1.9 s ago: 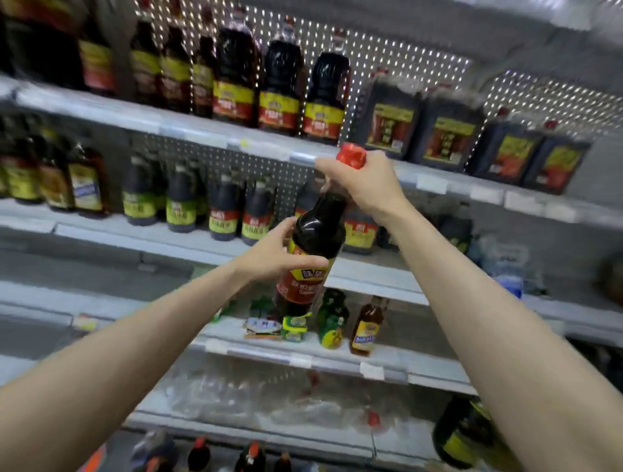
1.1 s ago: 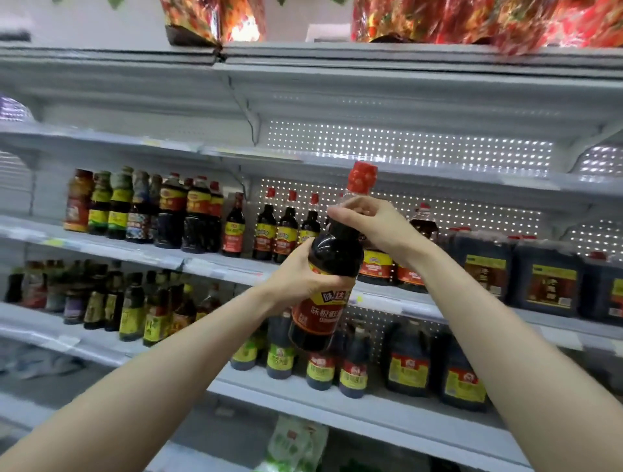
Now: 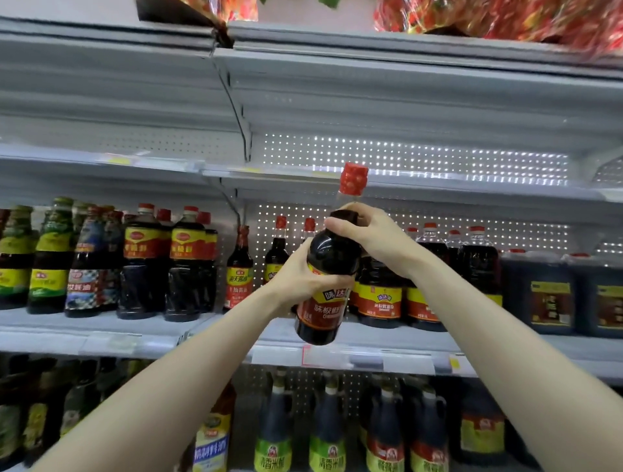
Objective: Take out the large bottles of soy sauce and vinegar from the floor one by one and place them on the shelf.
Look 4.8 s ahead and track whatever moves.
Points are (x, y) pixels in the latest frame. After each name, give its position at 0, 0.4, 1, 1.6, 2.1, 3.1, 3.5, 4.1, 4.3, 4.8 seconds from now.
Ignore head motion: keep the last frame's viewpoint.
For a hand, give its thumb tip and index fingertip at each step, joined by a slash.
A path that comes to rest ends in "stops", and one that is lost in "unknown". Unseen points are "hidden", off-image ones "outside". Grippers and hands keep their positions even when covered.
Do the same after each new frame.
slim soy sauce bottle with red cap: (331, 265) (344, 267) (346, 273) (341, 276) stops
left hand: (351, 278)/(339, 244) (359, 277)/(350, 251) (358, 276)/(352, 262) (350, 273)/(338, 265) (337, 277)/(327, 263) (333, 273)/(329, 270) (333, 275)/(328, 269) stops
right hand: (326, 217)/(327, 215) (338, 232)/(340, 230) (340, 238)/(340, 240) (343, 241)/(341, 242) (354, 270)/(355, 263) (347, 270)/(351, 266) stops

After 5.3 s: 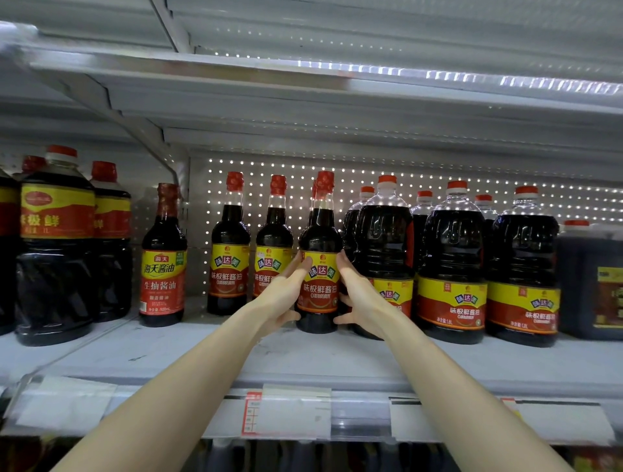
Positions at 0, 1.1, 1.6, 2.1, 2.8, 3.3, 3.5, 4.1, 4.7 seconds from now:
left hand: (311, 256)/(300, 251) (319, 272)/(304, 257) outside outside outside unknown
right hand: (335, 251)/(338, 253) (367, 268)/(363, 264) outside outside outside unknown

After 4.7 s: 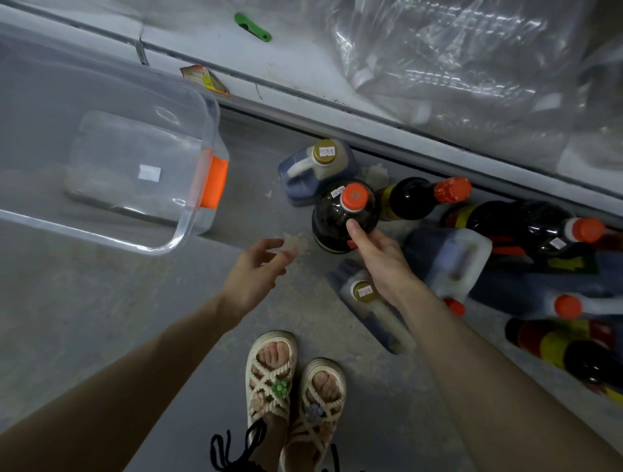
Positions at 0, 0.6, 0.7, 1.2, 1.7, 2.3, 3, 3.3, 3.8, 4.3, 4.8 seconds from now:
large soy sauce bottle with red handle: (345, 215) (371, 200) (448, 155) hidden hidden hidden hidden hidden hidden hidden hidden
left hand: (293, 244)/(287, 238) (319, 224)/(298, 194) (377, 181)/(303, 108) unknown
right hand: (345, 220)/(343, 224) (391, 173)/(375, 216) unknown

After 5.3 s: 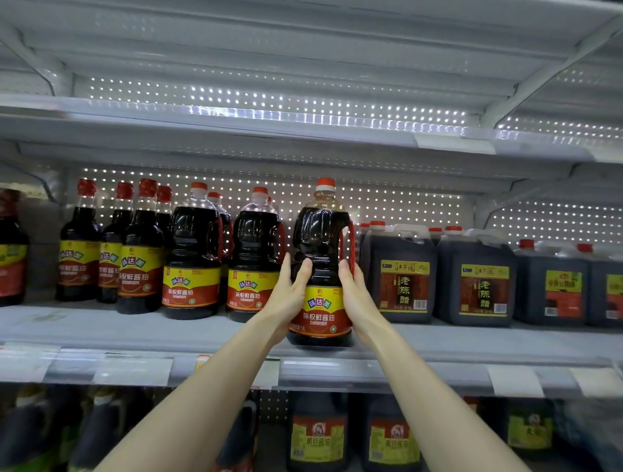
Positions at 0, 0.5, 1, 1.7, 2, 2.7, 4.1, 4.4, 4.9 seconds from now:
left hand: (310, 258)/(287, 249) (309, 260)/(290, 251) (309, 261)/(291, 252) (311, 259)/(291, 252) (307, 263)/(290, 257) (305, 263)/(291, 258) (315, 381)/(294, 348) outside outside
right hand: (339, 259)/(342, 255) (341, 260)/(344, 255) (341, 261)/(341, 258) (343, 260)/(338, 260) (342, 265)/(340, 263) (343, 264)/(340, 263) (376, 378)/(376, 361) outside outside

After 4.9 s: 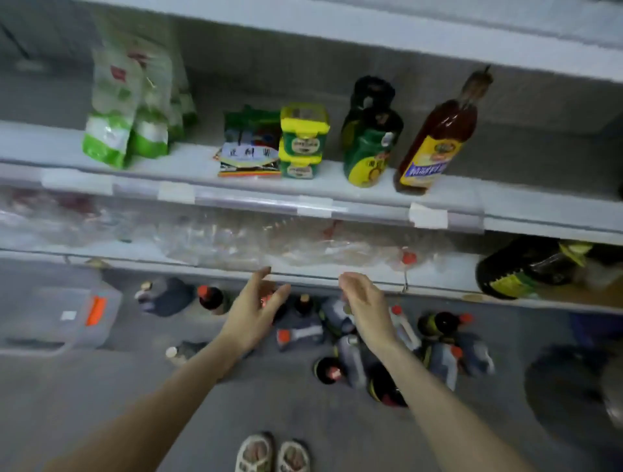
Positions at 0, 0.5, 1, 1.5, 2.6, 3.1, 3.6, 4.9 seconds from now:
left hand: (287, 285)/(274, 269) (292, 363)/(284, 353) (293, 373)/(288, 365) (294, 372)/(290, 363) unknown
right hand: (340, 279)/(336, 277) (328, 362)/(332, 359) (322, 366)/(327, 365) (325, 359)/(327, 367) unknown

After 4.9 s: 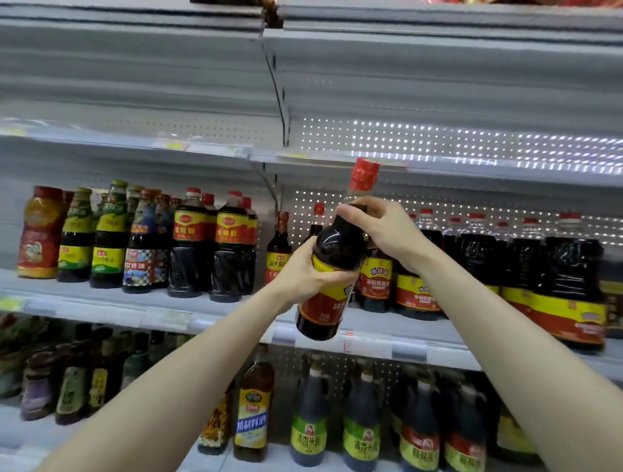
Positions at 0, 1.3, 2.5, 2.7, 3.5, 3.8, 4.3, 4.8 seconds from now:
slim soy sauce bottle with red cap: (336, 259) (350, 261) stops
left hand: (357, 274)/(341, 243) (360, 257)/(359, 253) (347, 265)/(339, 253) (345, 266)/(339, 252) (342, 259)/(340, 251) (341, 257)/(338, 254) (340, 256)/(342, 258) (340, 256)/(341, 261)
right hand: (338, 205)/(338, 210) (354, 226)/(356, 223) (360, 259)/(360, 257) (364, 261)/(362, 257) (365, 257)/(364, 257) (363, 257)/(363, 258) (363, 256)/(359, 261) (360, 256)/(356, 265)

